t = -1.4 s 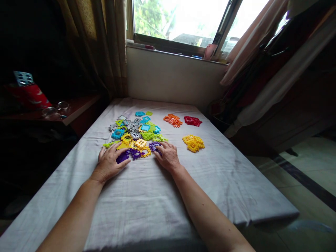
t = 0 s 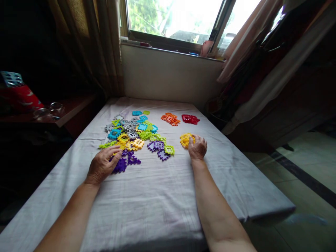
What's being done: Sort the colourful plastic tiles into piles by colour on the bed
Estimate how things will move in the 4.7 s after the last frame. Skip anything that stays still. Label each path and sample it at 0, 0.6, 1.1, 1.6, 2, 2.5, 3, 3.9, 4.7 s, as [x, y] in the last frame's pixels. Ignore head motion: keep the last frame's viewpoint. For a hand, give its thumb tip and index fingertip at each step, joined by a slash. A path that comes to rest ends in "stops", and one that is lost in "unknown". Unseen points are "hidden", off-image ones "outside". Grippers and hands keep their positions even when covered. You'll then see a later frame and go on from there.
yellow lattice tile: [139, 143] [137, 144] [152, 139] [189, 139] hidden hidden hidden hidden hidden
yellow open-frame tile: hidden [110, 154] [112, 154] [120, 153] [128, 152] [144, 148] [193, 137] hidden hidden
yellow window tile: [132, 146] [132, 146] [132, 146] [132, 146] [132, 146] [132, 146] [132, 146] [131, 147] [195, 143]
left hand: [120, 153]/[121, 152] [107, 148]/[109, 150] [109, 156]/[106, 155] unknown
right hand: [191, 137]/[190, 136] [139, 148]/[139, 144] [153, 144]/[154, 139] [192, 139]/[193, 138] [155, 150]/[152, 145] [151, 147]/[150, 149] [198, 137]/[197, 138] [135, 149]/[135, 149] [204, 144]/[201, 143]

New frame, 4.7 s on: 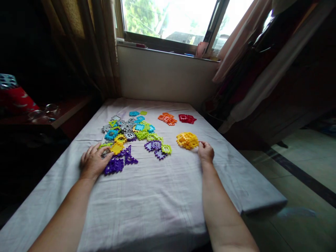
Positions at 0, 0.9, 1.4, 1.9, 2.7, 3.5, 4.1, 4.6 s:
solid yellow tile: [117, 148] [118, 147] [138, 158] [189, 138] hidden hidden hidden hidden
yellow arch-frame tile: [121, 139] [121, 139] [121, 139] [121, 139] [119, 150] [175, 132] hidden hidden
left hand: [111, 152]/[109, 149] [112, 149]/[111, 148] [132, 156]/[133, 153] [109, 152]/[107, 149] [112, 153]/[113, 149] [110, 151]/[110, 147] stops
right hand: [200, 143]/[198, 142] [163, 147]/[159, 144] [143, 156]/[142, 156] [195, 136]/[192, 135] [116, 153]/[122, 147] [170, 134]/[173, 131] [168, 133]/[168, 130] [143, 131]/[146, 132]

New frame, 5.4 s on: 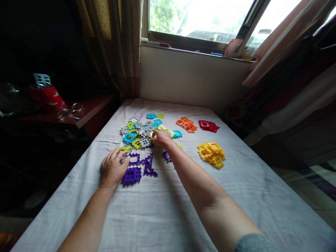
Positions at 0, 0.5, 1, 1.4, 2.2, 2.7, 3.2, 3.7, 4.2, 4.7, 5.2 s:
yellow square-frame tile: [154, 136] [157, 137] [202, 139] hidden hidden hidden hidden hidden hidden hidden hidden
pile of yellow tiles: [212, 154] [212, 154] [212, 154] [212, 152] [223, 140] [226, 143] stops
lime green window tile: [187, 161] [187, 161] [187, 161] [187, 161] [187, 161] [187, 161] [164, 157] stops
bunch of dark purple tiles: [137, 170] [137, 170] [137, 170] [137, 170] [137, 170] [138, 168] [148, 161] [143, 162] stops
bunch of purple square tiles: [175, 159] [175, 159] [175, 159] [175, 159] [175, 159] [175, 159] [159, 158] [160, 155] stops
left hand: [127, 157]/[127, 152] [127, 156]/[127, 152] [127, 156]/[127, 152] [126, 156]/[126, 152] [127, 157]/[126, 153] [133, 166]/[128, 153] [151, 155]/[145, 143] [125, 157]/[123, 150] stops
right hand: [152, 139]/[152, 138] [157, 135]/[158, 134] [204, 137]/[203, 138] [208, 149]/[213, 141] [214, 138]/[217, 135] [188, 160]/[188, 145] [164, 148]/[165, 141] [176, 151]/[173, 148] [173, 154]/[169, 151] [172, 155]/[168, 153] [171, 156]/[167, 153]

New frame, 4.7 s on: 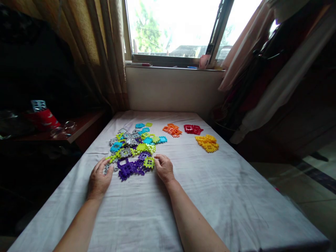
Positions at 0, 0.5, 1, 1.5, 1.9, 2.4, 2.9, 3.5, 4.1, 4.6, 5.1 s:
right hand: [156, 160]/[152, 158] [155, 160]/[152, 159] [155, 161]/[152, 159] [156, 160]/[152, 159] [156, 160]/[152, 159] [156, 160]/[152, 159] [156, 160]/[153, 160] [157, 160]/[153, 159] [149, 167]/[150, 159] [150, 167]/[150, 161] [152, 162]/[152, 159]

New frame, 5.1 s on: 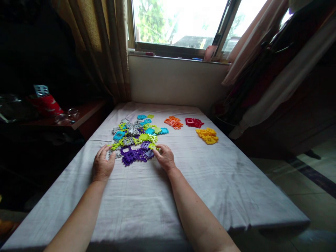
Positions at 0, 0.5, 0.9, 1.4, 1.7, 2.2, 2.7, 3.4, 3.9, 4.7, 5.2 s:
lime green window tile: [154, 147] [165, 144] [171, 147] [173, 147] hidden hidden hidden hidden hidden hidden hidden
lime green lattice tile: hidden hidden [153, 139] [153, 139] [164, 139] [170, 144] hidden hidden hidden hidden hidden
lime green plastic tile: hidden hidden hidden hidden [153, 139] [153, 139] [152, 139] [174, 144] hidden hidden hidden
lime green frame tile: hidden hidden hidden hidden hidden hidden hidden [154, 139] [155, 139] [174, 145] hidden
left hand: [113, 152]/[111, 146] [113, 151]/[112, 146] [114, 151]/[114, 146] [119, 152]/[118, 146] [131, 161]/[129, 150] [120, 147]/[121, 143] [116, 145]/[116, 143] [126, 152]/[129, 148] [124, 149]/[126, 147] [114, 149]/[111, 147] [115, 144]/[115, 144]
right hand: [153, 150]/[154, 147] [168, 143]/[165, 148] [176, 141]/[174, 142] [151, 142]/[152, 137] [163, 143]/[163, 137] [166, 144]/[165, 142] [152, 143]/[151, 143] [175, 139]/[173, 142] [154, 138]/[151, 135] [147, 141]/[148, 139] [148, 141]/[147, 142]

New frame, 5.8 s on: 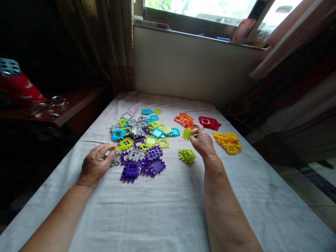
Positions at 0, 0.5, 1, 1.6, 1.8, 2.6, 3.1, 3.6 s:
solid lime green tile: [188, 134] [191, 150] [191, 150] [191, 150] hidden hidden hidden hidden
lime green slotted tile: [119, 148] [119, 148] [137, 154] [188, 143] [188, 149] hidden hidden hidden
lime green open-frame tile: [163, 143] [163, 143] [163, 143] [163, 143] [163, 143] [170, 142] [197, 155] hidden
left hand: [115, 151]/[116, 148] [117, 151]/[117, 147] [130, 158]/[130, 153] [130, 159]/[131, 151] [127, 157]/[129, 150] stops
right hand: [190, 137]/[188, 128] [194, 151]/[192, 147] [145, 156]/[142, 150] [193, 142]/[191, 144] [193, 143]/[190, 143] [172, 144]/[170, 144] [199, 148]/[196, 150] [164, 144]/[162, 140]

